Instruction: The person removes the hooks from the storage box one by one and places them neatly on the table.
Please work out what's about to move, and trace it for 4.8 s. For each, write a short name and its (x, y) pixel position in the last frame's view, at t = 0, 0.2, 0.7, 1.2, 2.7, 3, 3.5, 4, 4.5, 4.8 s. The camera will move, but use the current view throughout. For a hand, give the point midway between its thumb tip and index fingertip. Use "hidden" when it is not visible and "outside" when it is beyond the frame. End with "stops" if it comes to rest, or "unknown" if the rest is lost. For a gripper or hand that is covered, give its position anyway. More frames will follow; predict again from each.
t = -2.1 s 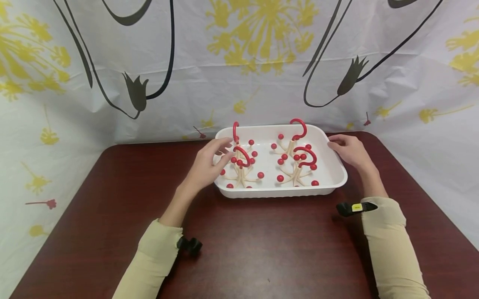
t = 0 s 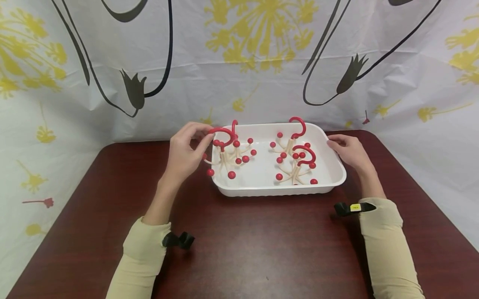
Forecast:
red and cream multi-prong hook: (222, 154) (216, 152) (203, 149) (192, 146) stops
left hand: (217, 134) (210, 132) (194, 128) (183, 125) (183, 132) (182, 129) (181, 124) (196, 124) (211, 126) (221, 128)

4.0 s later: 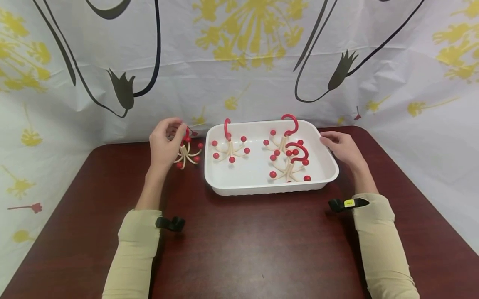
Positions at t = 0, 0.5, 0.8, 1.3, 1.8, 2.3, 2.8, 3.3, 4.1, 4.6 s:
red and cream multi-prong hook: (230, 142) (230, 142) (230, 142) (230, 142) (230, 143) (230, 143) (228, 137) (220, 126) (193, 114) (170, 112)
left hand: (187, 123) (203, 125) (213, 127) (226, 128) (233, 130) (234, 131) (232, 124) (222, 114) (193, 101) (168, 98)

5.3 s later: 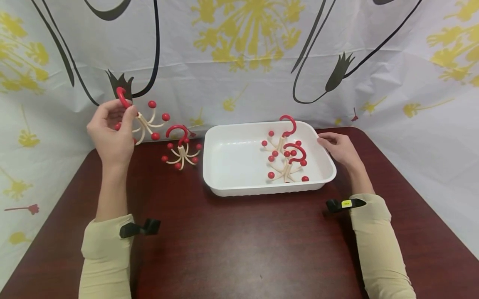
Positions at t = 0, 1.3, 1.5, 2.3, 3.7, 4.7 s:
red and cream multi-prong hook: (139, 118) (137, 144) (138, 146) (143, 152) stops
left hand: (136, 103) (133, 130) (136, 133) (141, 139) (135, 125) (185, 124)

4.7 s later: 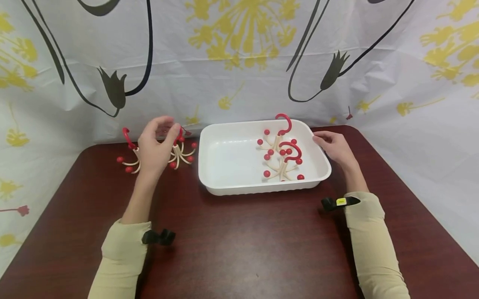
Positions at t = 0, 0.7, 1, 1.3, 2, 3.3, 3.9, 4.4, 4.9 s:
red and cream multi-prong hook: (284, 164) (284, 164) (284, 164) (284, 164) (284, 164) (284, 164) (282, 162) (274, 154) (259, 146)
left hand: (180, 122) (215, 128) (226, 130) (238, 132) (266, 140) (289, 146) (289, 143) (281, 132) (261, 124)

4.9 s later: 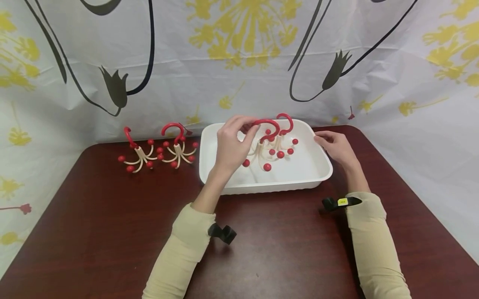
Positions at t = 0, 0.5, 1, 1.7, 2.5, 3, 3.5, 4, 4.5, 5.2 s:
red and cream multi-prong hook: (260, 146) (234, 142) (210, 141) (170, 145) (137, 154) (119, 160) (109, 167) (108, 176) (112, 177) (113, 177)
left hand: (263, 123) (234, 117) (204, 117) (159, 120) (117, 130) (99, 138) (88, 148) (90, 159) (91, 164) (86, 155)

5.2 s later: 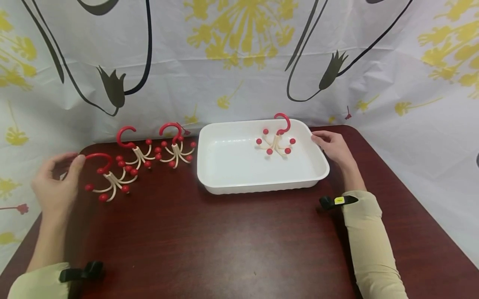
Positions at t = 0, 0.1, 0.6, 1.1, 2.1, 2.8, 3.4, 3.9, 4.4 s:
left hand: (84, 155) (83, 152) (93, 142) (122, 140) (189, 136) (221, 137) (249, 136) (271, 132) (286, 130)

